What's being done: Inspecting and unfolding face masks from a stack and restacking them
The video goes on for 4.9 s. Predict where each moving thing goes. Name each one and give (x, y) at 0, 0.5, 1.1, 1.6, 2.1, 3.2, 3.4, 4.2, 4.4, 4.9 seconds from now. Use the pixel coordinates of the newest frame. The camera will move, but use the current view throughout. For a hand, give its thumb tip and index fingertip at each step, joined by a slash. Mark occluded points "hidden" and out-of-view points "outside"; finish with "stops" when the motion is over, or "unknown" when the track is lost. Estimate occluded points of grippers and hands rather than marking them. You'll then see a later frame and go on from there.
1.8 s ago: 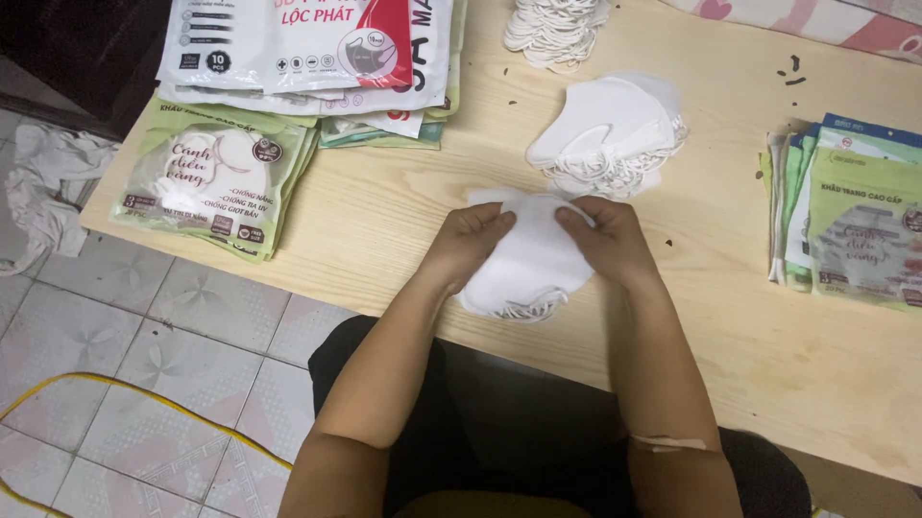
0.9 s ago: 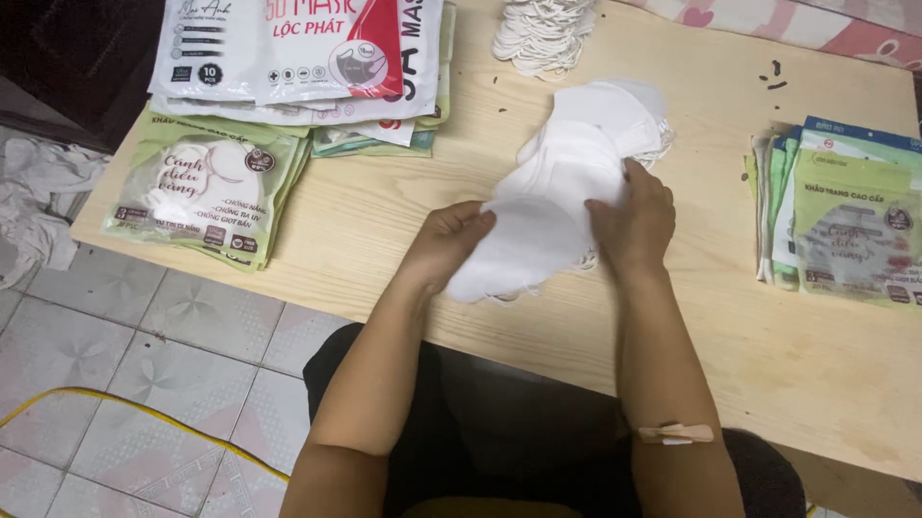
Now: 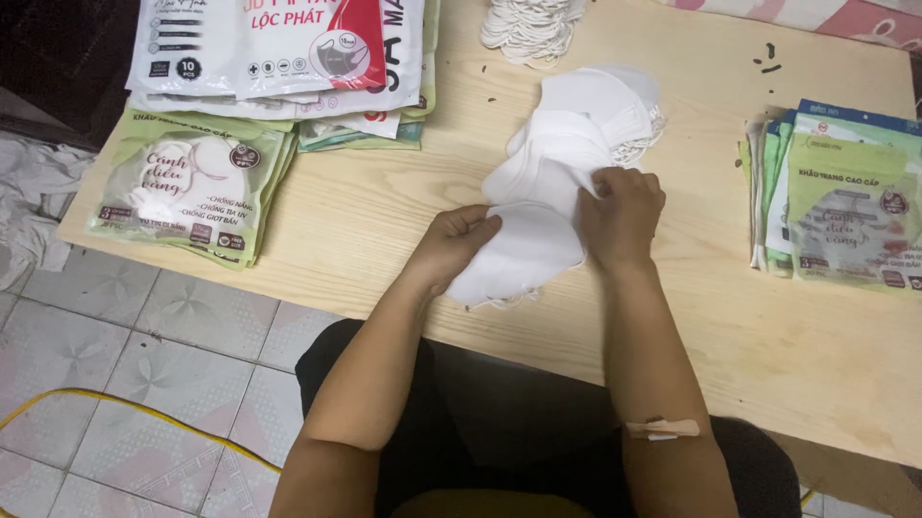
stack of white face masks: (516, 253) (495, 254) (511, 251) (512, 248) (512, 238) (510, 243) (511, 246) (507, 243) (507, 246) (513, 251)
white face mask: (547, 176) (565, 223) (517, 245) (512, 246) (512, 237) hidden hidden hidden hidden hidden
white face mask: hidden hidden hidden (543, 179) (623, 175) (513, 240) (514, 243) (507, 242) hidden hidden
white face mask: hidden hidden hidden hidden hidden hidden (543, 175) (604, 170) (618, 185) (521, 245)
left hand: (503, 219)/(509, 217) (490, 213)/(499, 213) (495, 210)/(503, 208) (494, 211)/(500, 208) (477, 206)/(486, 202) (488, 211)/(494, 207) (493, 211)/(497, 210) (485, 212)/(493, 206) (486, 209)/(492, 203) (497, 212)/(503, 206)
right hand: (584, 196)/(594, 184) (596, 195)/(599, 187) (533, 217)/(536, 214) (585, 199)/(598, 184) (673, 152)/(687, 159) (579, 183)/(589, 171) (585, 201)/(603, 173) (657, 162)/(670, 166) (660, 160)/(677, 165) (542, 217)/(548, 208)

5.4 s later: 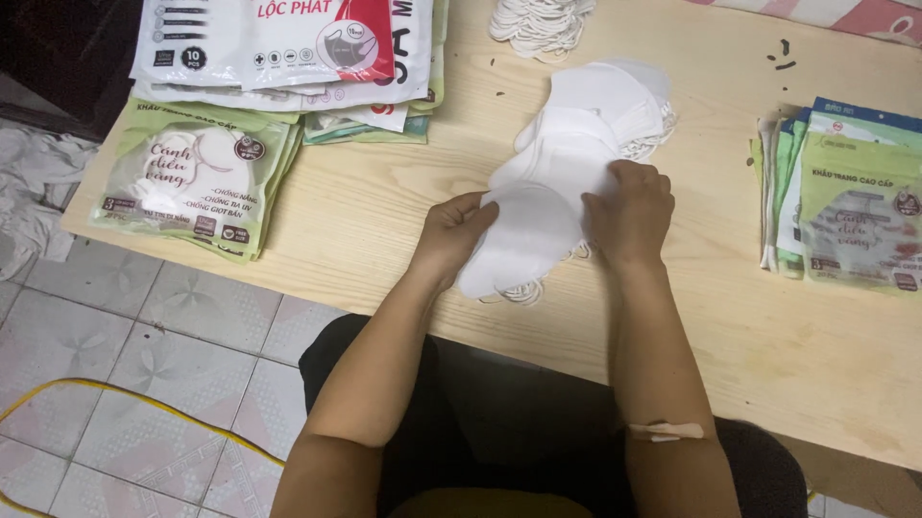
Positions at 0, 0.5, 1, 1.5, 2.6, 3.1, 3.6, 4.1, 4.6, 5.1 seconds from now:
stack of white face masks: (519, 239) (517, 240) (512, 237) (519, 242) (520, 243) (516, 250) (518, 252) (511, 251) (505, 255) (512, 244)
white face mask: hidden (556, 171) (649, 155) (527, 238) (520, 243) hidden hidden hidden hidden hidden
white face mask: hidden hidden hidden hidden (581, 178) (544, 230) (518, 249) (511, 249) hidden hidden
white face mask: hidden hidden hidden hidden hidden hidden hidden (553, 181) (575, 211) (517, 236)
left hand: (499, 205)/(504, 199) (496, 206)/(502, 200) (487, 203)/(497, 201) (499, 205)/(504, 200) (489, 219)/(491, 185) (497, 199)/(505, 201) (503, 208)/(508, 210) (495, 210)/(498, 212) (494, 201)/(498, 195) (490, 195)/(501, 193)
right hand: (594, 197)/(613, 172) (603, 191)/(621, 175) (705, 158)/(725, 164) (558, 204)/(563, 196) (641, 167)/(647, 168) (575, 195)/(583, 181) (591, 180)/(607, 163) (595, 184)/(610, 180) (620, 177)/(631, 172) (547, 204)/(555, 199)

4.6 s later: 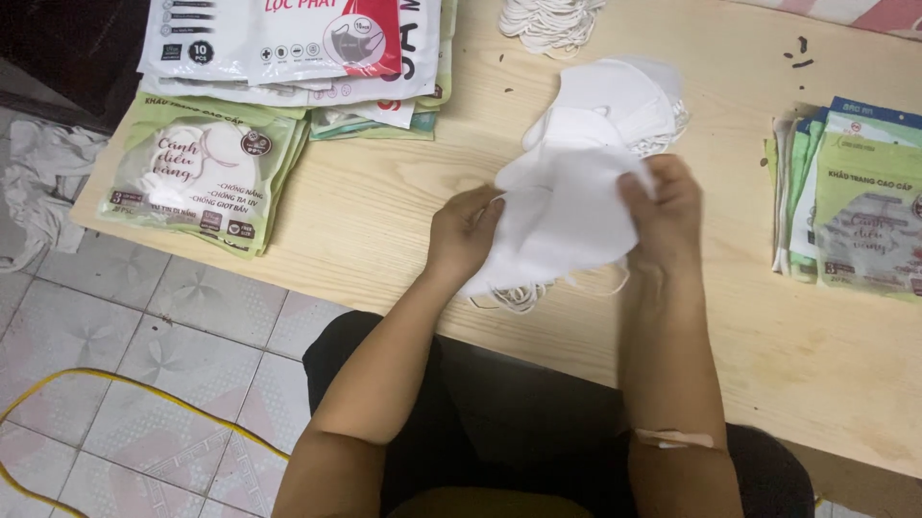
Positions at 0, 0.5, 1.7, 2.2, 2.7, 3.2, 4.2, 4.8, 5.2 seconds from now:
white face mask: (582, 210) (522, 234) (518, 243) hidden hidden hidden hidden hidden hidden
white face mask: hidden hidden (557, 175) (593, 197) (530, 235) (521, 240) hidden hidden hidden
white face mask: hidden hidden hidden hidden hidden (559, 169) (586, 185) (530, 234) (523, 243)
right hand: (628, 176)/(639, 171) (553, 203)/(561, 197) (601, 185)/(608, 183) (602, 188)/(619, 164) (546, 218)/(544, 201) (596, 195)/(620, 165) (620, 174)/(634, 147) (556, 222)/(546, 200) (595, 186)/(613, 154)

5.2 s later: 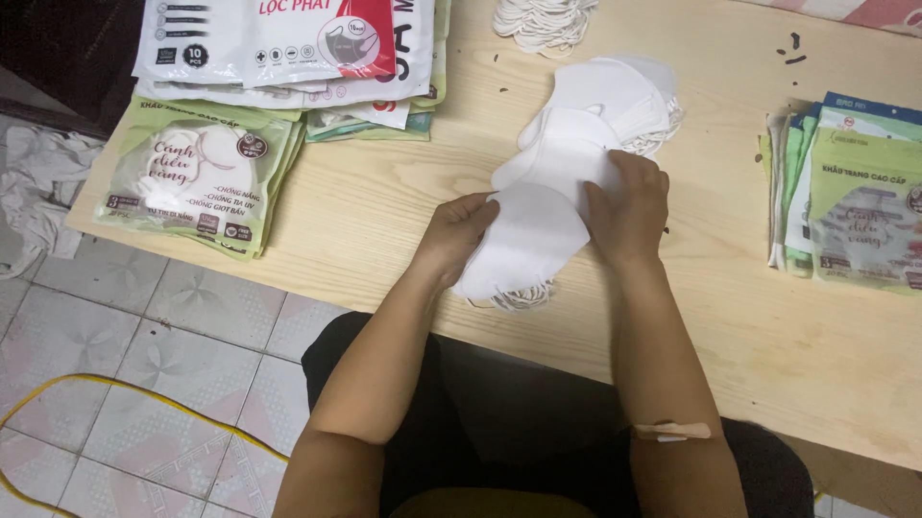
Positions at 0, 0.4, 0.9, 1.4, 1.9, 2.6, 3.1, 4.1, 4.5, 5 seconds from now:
stack of white face masks: (521, 245) (519, 246) (509, 253) (518, 249) (518, 250) (517, 251) (510, 248) (522, 241) (516, 241) (502, 242)
white face mask: hidden (554, 173) (555, 225) (521, 244) (518, 247) hidden hidden hidden hidden hidden
white face mask: hidden hidden hidden hidden (549, 175) (520, 243) (512, 225) hidden hidden hidden
white face mask: hidden hidden hidden hidden hidden hidden hidden (558, 174) (618, 167) (552, 240)
left hand: (496, 204)/(506, 198) (496, 204)/(504, 199) (496, 203)/(503, 199) (499, 205)/(505, 201) (499, 209)/(505, 202) (507, 201)/(509, 207) (469, 182)/(481, 176) (499, 204)/(509, 204) (495, 204)/(503, 204) (486, 201)/(501, 203)
right hand: (592, 184)/(610, 152) (606, 167)/(607, 174) (587, 185)/(597, 176) (548, 205)/(555, 201) (594, 175)/(602, 174) (547, 206)/(550, 200) (553, 225)/(560, 199) (599, 183)/(615, 152) (666, 155)/(681, 154) (591, 196)/(600, 180)

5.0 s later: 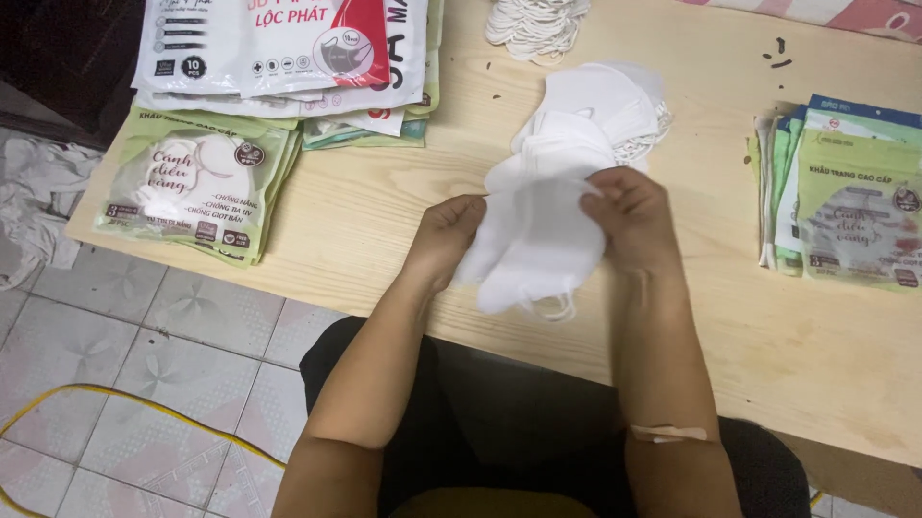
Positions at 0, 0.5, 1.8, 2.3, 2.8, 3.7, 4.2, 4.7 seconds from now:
stack of white face masks: (496, 245) (517, 243) (516, 242) (514, 241) (495, 245) (516, 242) (509, 240) (507, 241)
white face mask: (545, 242) (520, 240) (516, 242) (514, 240) hidden hidden hidden hidden
white face mask: hidden hidden hidden (549, 179) (563, 230) (516, 241) (509, 238) hidden
white face mask: hidden hidden hidden hidden hidden hidden (556, 182) (599, 171)
right hand: (582, 198)/(590, 182) (557, 205)/(562, 191) (573, 182)/(580, 171) (585, 185)/(598, 177) (588, 188)/(596, 179) (584, 196)/(614, 163) (597, 177)/(611, 176) (665, 163)/(664, 161)

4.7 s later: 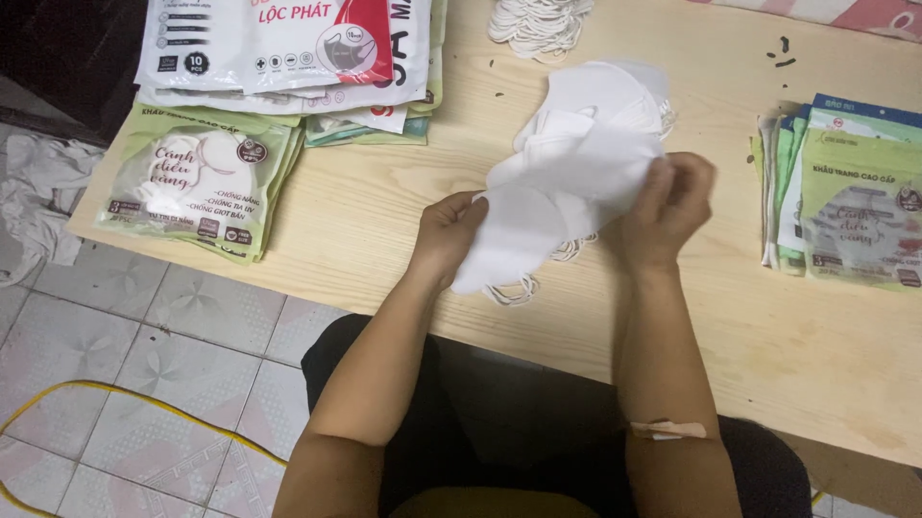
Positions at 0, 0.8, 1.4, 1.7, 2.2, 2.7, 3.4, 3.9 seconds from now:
white face mask: (605, 170) (519, 238) (516, 239) hidden hidden hidden hidden hidden
white face mask: hidden hidden (554, 182) (603, 181) (520, 236) (522, 238) (517, 237) hidden
white face mask: hidden hidden hidden hidden hidden (556, 168) (612, 179) (524, 233)
right hand: (671, 162)/(671, 160) (548, 204)/(550, 200) (599, 176)/(608, 179) (650, 159)/(663, 162) (545, 208)/(550, 199) (587, 192)/(614, 156) (662, 159)/(675, 159) (560, 199)/(567, 188)

